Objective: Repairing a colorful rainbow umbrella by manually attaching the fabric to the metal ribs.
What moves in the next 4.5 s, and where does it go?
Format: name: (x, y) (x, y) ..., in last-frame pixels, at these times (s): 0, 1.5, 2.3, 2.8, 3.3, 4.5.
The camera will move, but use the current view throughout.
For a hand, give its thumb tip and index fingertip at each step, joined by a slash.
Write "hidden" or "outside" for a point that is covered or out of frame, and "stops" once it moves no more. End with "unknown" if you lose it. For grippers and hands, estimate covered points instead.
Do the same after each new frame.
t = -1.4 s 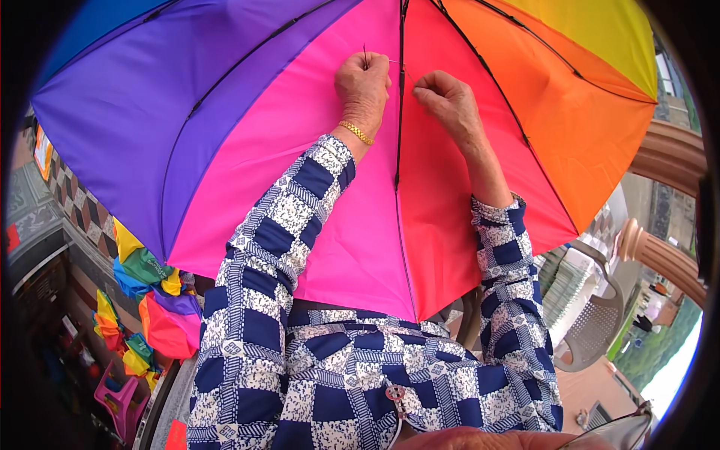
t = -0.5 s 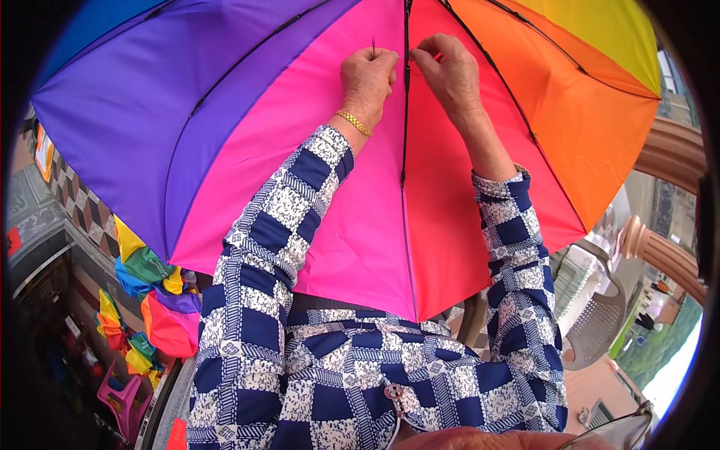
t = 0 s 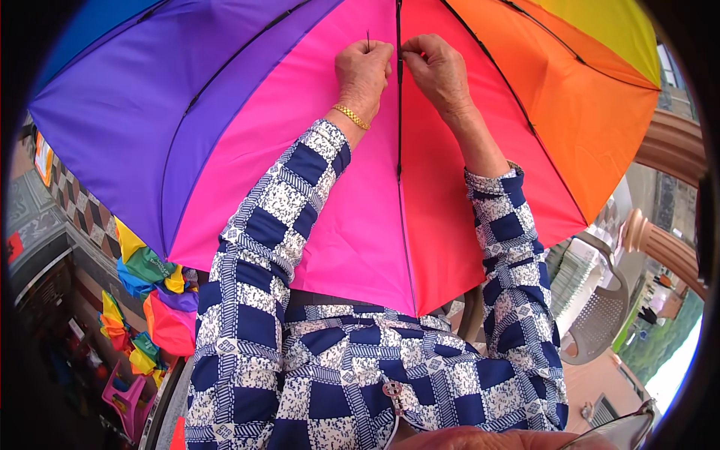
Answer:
small black thread snips: (368, 43) (390, 50) (377, 36) (373, 31) (369, 34) (379, 45)
sewing needle with thread: (401, 53) (473, 45) (411, 56) (404, 64) stops
left hand: (391, 47)/(390, 55) (408, 64)/(391, 66) (400, 51)/(393, 56) (396, 45)/(389, 47) (396, 46)/(390, 50) (403, 51)/(393, 56)
right hand: (407, 53)/(407, 49) (487, 48)/(479, 49) (423, 61)/(421, 55) (415, 67)/(410, 61) (420, 67)/(415, 60) (418, 72)/(413, 69)

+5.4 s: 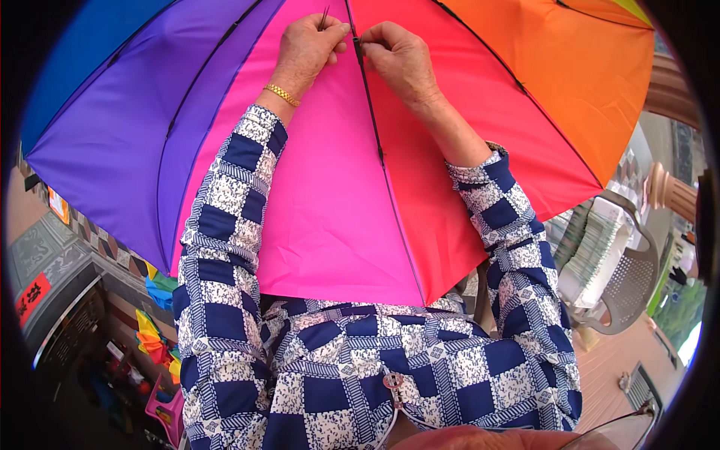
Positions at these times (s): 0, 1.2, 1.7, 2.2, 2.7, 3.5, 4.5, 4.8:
rainbow umbrella: (340, 99) (341, 100) (342, 101) (342, 101) (342, 105) (342, 102) (339, 78) (338, 79)
right hand: (364, 47)/(364, 41) (366, 51)/(361, 47) (368, 55)/(363, 49) (368, 47)/(366, 41) (360, 49)/(354, 32) (361, 39)/(357, 38) (375, 46)/(370, 50) (366, 56)/(366, 63)

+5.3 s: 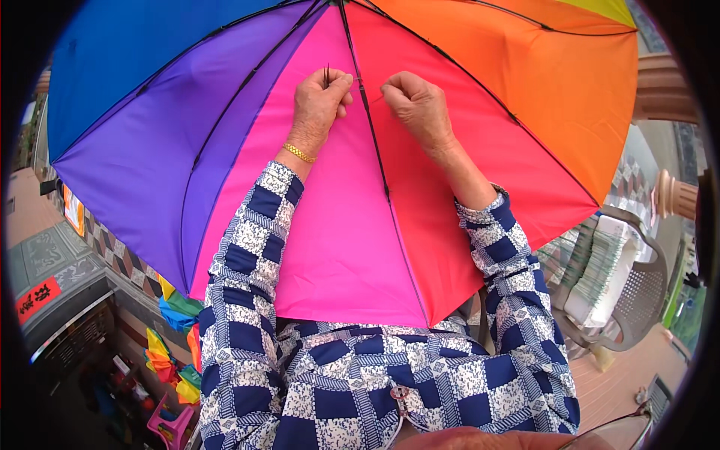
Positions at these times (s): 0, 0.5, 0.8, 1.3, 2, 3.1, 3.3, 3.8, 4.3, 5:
small black thread snips: (326, 78) (329, 81) (334, 78) (341, 70) (334, 66) (335, 63) (354, 64) (366, 68) (363, 74) (361, 80)
sewing needle with thread: (379, 93) (383, 64) (403, 45) (343, 81) (361, 76) (376, 65) (394, 61) (418, 56) (423, 62) (416, 69)
left hand: (350, 77)/(348, 83) (353, 79)/(352, 88) (356, 78)/(354, 88) (356, 85)/(351, 87) (355, 74)/(352, 77) (354, 69)/(348, 68) (363, 72)/(358, 68) (362, 77)/(355, 72) (367, 80)/(360, 70) (354, 93)/(344, 82)
right hand: (384, 87)/(383, 93) (396, 51)/(389, 55) (421, 35)/(410, 36) (360, 85)/(344, 83) (373, 76)/(369, 75) (383, 59)/(383, 61) (401, 55)/(400, 57) (440, 48)/(433, 50) (450, 30)/(452, 43) (445, 39)/(438, 46)

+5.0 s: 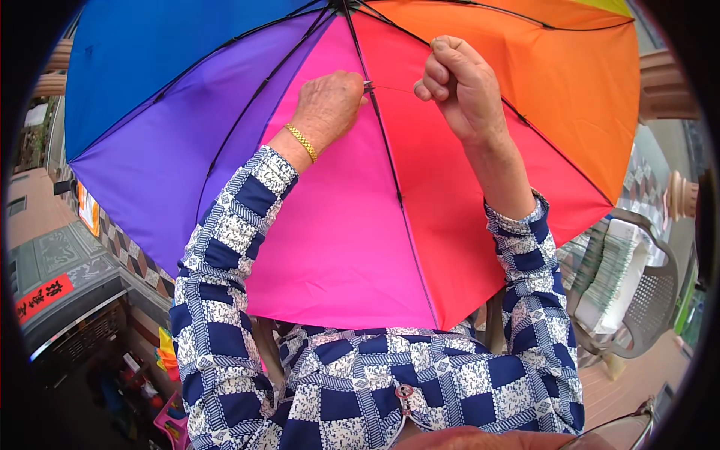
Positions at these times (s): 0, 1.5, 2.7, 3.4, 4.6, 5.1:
rainbow umbrella: (351, 124) (357, 128) (355, 130) (357, 130) (428, 134) (425, 131)
small black thread snips: (367, 87) (366, 97) (357, 105) (360, 108) hidden hidden
sewing needle with thread: (416, 74) (406, 92) (375, 88) (380, 94) hidden hidden
left hand: (361, 100)/(351, 89) (385, 103)/(369, 97) (376, 103)/(376, 97) (379, 105)/(371, 95) (323, 165)/(300, 152) (329, 156)/(306, 148)
right hand: (442, 44)/(436, 50) (414, 92)/(412, 97) (383, 88)/(382, 86) (386, 92)/(386, 90) (542, 270)/(543, 259) (557, 213)/(557, 206)

